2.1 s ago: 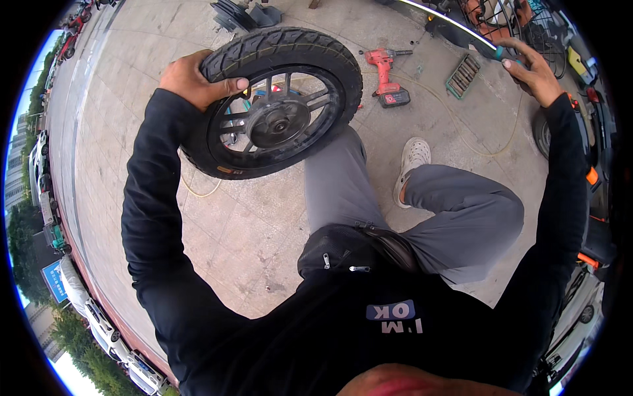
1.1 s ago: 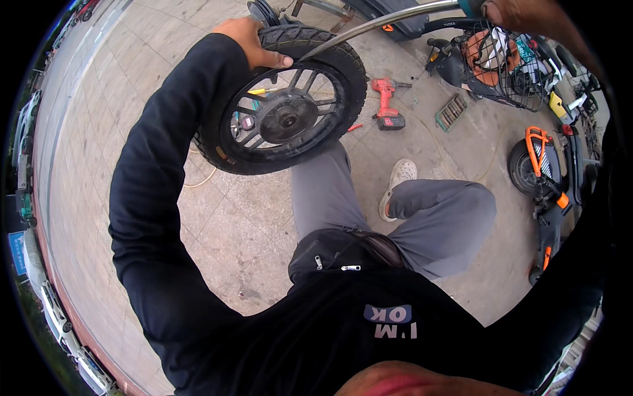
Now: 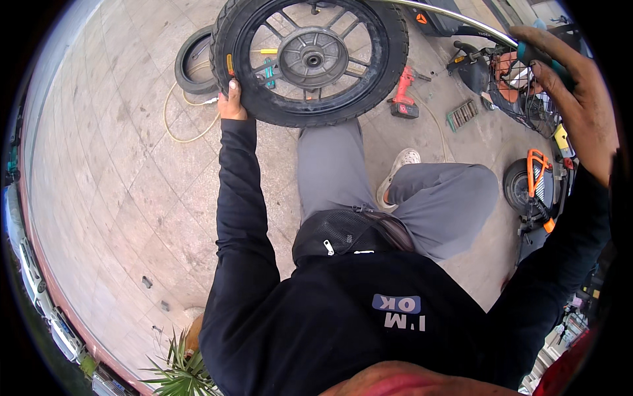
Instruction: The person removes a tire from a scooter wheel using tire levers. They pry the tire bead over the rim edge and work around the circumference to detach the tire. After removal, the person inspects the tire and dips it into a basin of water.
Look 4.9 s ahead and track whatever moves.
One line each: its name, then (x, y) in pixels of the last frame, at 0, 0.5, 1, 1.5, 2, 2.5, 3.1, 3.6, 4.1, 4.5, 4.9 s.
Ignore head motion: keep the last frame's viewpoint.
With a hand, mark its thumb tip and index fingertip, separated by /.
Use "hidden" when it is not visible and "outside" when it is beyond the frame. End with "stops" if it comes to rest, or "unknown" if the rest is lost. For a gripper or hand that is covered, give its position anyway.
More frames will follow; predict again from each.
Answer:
scooter wheel with black treaded tire: (311, 54) (310, 53) (304, 59) (256, 69) (204, 114) (222, 156) (224, 162) (222, 160) (219, 151) (219, 142) (216, 142)
steel tire lever with teal handle: (475, 24) (434, 27) (388, 37) (280, 87) (244, 127) (246, 166) (242, 157) (242, 157) (245, 159) (250, 160) (250, 163)
steel tire lever with teal handle: hidden hidden hidden hidden (248, 13) (248, 13) (248, 13) (267, 25) (215, 19) (182, 69) (181, 70)
left hand: (229, 81)/(237, 72) (248, 76)/(240, 71) (268, 102)/(264, 101) (232, 120)/(227, 116) (205, 152)/(180, 159) (225, 185)/(209, 199) (223, 196)/(208, 214) (221, 193)/(208, 212) (211, 179)/(197, 194) (211, 155)/(193, 170) (221, 163)/(202, 174)
right hand: (541, 63)/(523, 33) outside (434, 97)/(414, 61) (284, 153)/(270, 137) (254, 164)/(246, 145) (258, 76)/(260, 73) (245, 37)/(234, 30) (241, 43)/(237, 41) (194, 20)/(185, 18) (167, 18)/(164, 18) (166, 10)/(163, 23)

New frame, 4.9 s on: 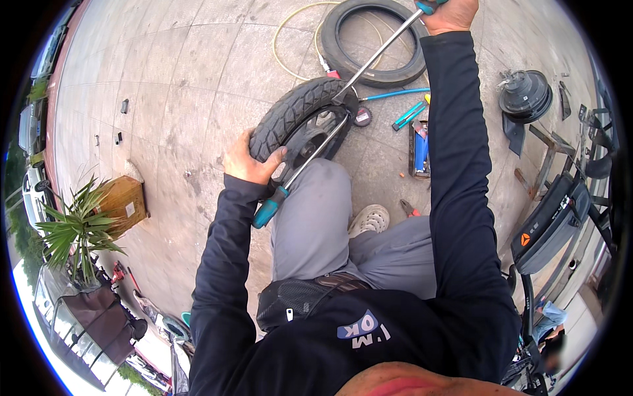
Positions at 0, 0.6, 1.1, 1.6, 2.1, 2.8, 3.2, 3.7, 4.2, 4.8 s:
scooter wheel with black treaded tire: (303, 124) (309, 127) (306, 133) (303, 117) (294, 120) (278, 127) (281, 125) (282, 119) (275, 114) (281, 121)
steel tire lever with teal handle: (303, 166) (316, 137) (316, 137) (316, 137) (316, 137) (316, 137) (316, 137) (316, 137) (316, 137) (327, 144)
steel tire lever with teal handle: (386, 45) (401, 52) (408, 56) (373, 47) (376, 43) (306, 110) (231, 171) (225, 159) (238, 136) (338, 160)
left hand: (282, 152)/(255, 131) (287, 155)/(258, 134) (284, 147)/(258, 126) (280, 144)/(254, 125) (263, 143)/(242, 123) (243, 138)/(221, 130) (245, 129)/(227, 124) (248, 120)/(230, 120) (248, 120)/(230, 121) (253, 119)/(231, 114)
right hand: outside outside (487, 20)/(474, 20) outside outside (351, 165)/(347, 147) (248, 250)/(246, 234) (244, 206)/(246, 201) (260, 162)/(260, 159) (321, 180)/(328, 177)

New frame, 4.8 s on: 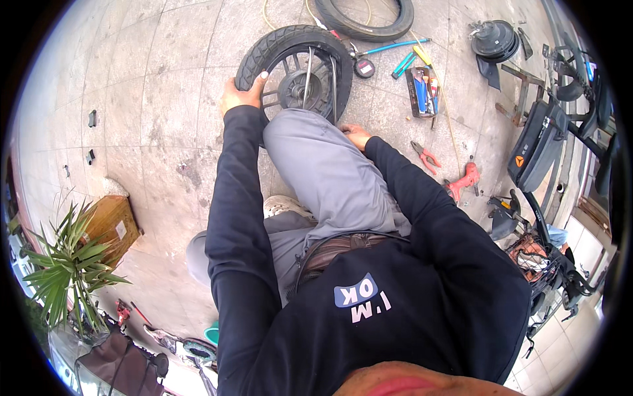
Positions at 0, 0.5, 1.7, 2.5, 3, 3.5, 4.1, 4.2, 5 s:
scooter wheel with black treaded tire: (295, 77) (293, 80) (363, 69) (365, 60) (342, 73) (353, 73) (362, 60) (366, 64) (335, 68)
steel tire lever with teal handle: (334, 99) (341, 107) (454, 40) (430, 34) (449, 57) (462, 71) (461, 74) (465, 66) (446, 93)
steel tire lever with teal handle: (307, 87) (307, 87) (307, 87) (307, 87) (307, 87) (307, 87) (307, 87) (307, 87) (346, 83)
left hand: (267, 77)/(233, 80) (259, 80)/(226, 82) (350, 75)/(314, 61) (351, 61)/(316, 54) (306, 106)/(277, 87) (307, 116)/(296, 96) (323, 99)/(311, 80) (326, 100)/(310, 75) (296, 89)/(275, 67)
right hand: (334, 137)/(337, 134) (347, 140)/(350, 128) (501, 42)/(484, 28) (475, 34)/(462, 26) (498, 69)/(477, 51) (511, 93)/(494, 74) (494, 105)/(486, 85) (510, 92)/(496, 73) (482, 129)/(478, 115)

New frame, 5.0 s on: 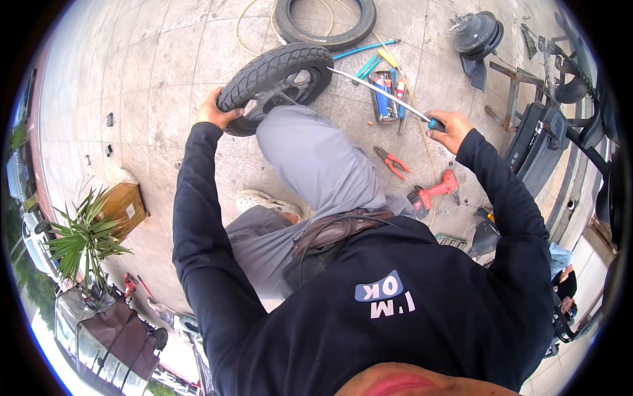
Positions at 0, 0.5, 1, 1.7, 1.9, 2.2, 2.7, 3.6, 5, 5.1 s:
scooter wheel with black treaded tire: (277, 85) (251, 101) (248, 115) (222, 117) (217, 119) (223, 114) (225, 110) (211, 123) (234, 101) (235, 98)
steel tire lever with teal handle: (391, 97) (348, 56) (304, 62) (300, 99) (300, 99) hidden hidden (309, 93) (172, 125) (176, 121)
steel tire lever with teal handle: (287, 98) (253, 114) (246, 140) (235, 166) (240, 166) (244, 158) (244, 159) (227, 147) (236, 133) (236, 133)
left hand: (241, 109)/(227, 91) (225, 144)/(211, 125) (230, 168)/(213, 152) (230, 174)/(221, 163) (229, 166)/(217, 154) (232, 153)/(220, 140) (207, 142)/(205, 127) (196, 169)/(184, 161) (218, 104)/(202, 95) (219, 100)/(203, 91)
right hand: (430, 134)/(427, 119) (397, 66)/(388, 52) (326, 98)/(325, 87) (236, 82)/(245, 51) (243, 89)/(240, 55) (250, 91)/(258, 59) (236, 91)/(239, 46) (324, 116)/(324, 101) (177, 77)/(176, 66) (182, 77)/(181, 66)

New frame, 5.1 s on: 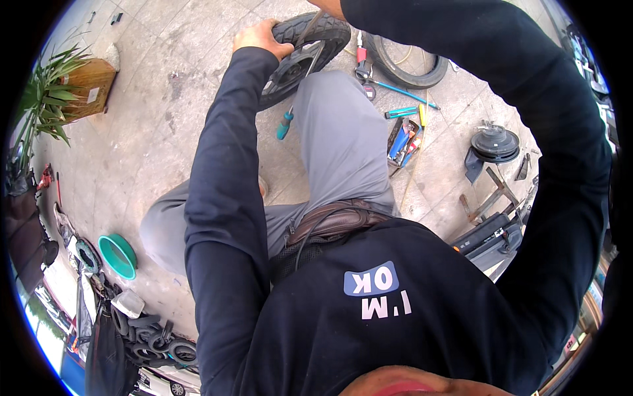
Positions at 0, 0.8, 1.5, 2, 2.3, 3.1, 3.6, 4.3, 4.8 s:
scooter wheel with black treaded tire: (302, 54) (301, 48) (313, 42) (314, 51) (305, 48) (322, 55) (322, 56) (327, 55) (329, 52)
steel tire lever with teal handle: (309, 28) (340, 42) (311, 68) (343, 97) (354, 101) stops
steel tire lever with teal handle: (300, 89) (300, 89) (300, 89) (318, 95) (360, 115) (367, 24) (374, 19) (451, 85) (338, 72)
left hand: (287, 45)/(277, 25) (296, 37)/(285, 10) (319, 16)/outside (309, 37)/(315, 6) (307, 34)/(322, 5) (337, 44)/(339, 22) (334, 43)/(340, 24) (348, 37)/(350, 17) (371, 31)/(368, 9)
right hand: outside (365, 84)/(367, 73) (302, 82)/(306, 84) (279, 99)/(288, 104) (333, 123)/(334, 126) (395, 63)/(405, 68) (382, 77)/(393, 71) (393, 123)/(398, 105) (269, 82)/(291, 80)

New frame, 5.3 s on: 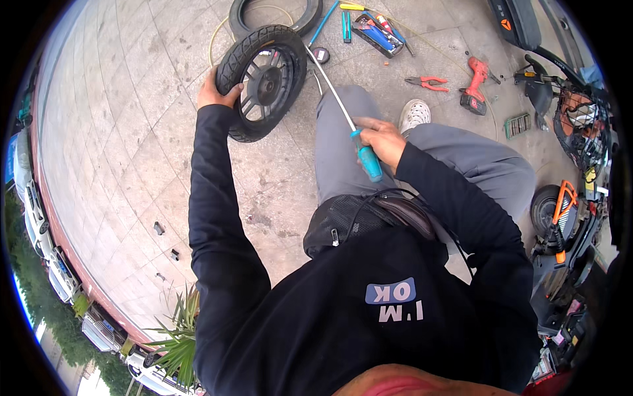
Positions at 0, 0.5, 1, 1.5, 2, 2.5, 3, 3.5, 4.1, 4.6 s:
scooter wheel with black treaded tire: (262, 83) (273, 74) (287, 62) (274, 71) (267, 92) (267, 100) (266, 100) (286, 85) (288, 79) (271, 106)
steel tire lever with teal handle: (341, 107) (305, 40) (283, 25) (281, 82) (341, 93) (281, 57) (283, 55) (341, 87) (313, 96) (324, 77)
left hand: (241, 85)/(215, 68) (264, 56)/(247, 41) (263, 49)/(247, 35) (242, 43)/(226, 41) (241, 110)/(215, 97) (239, 99)/(222, 78) (244, 83)/(229, 65) (272, 68)/(264, 43) (279, 67)/(247, 63) (263, 88)/(233, 62)
right hand: (359, 133)/(349, 120) (386, 28)/(386, 24) (336, 5)/(329, 3) (299, 121)/(301, 99) (367, 132)/(360, 106) (309, 40)/(309, 34) (332, 42)/(314, 40) (369, 119)/(360, 98) (305, 111)/(302, 108) (379, 91)/(371, 82)

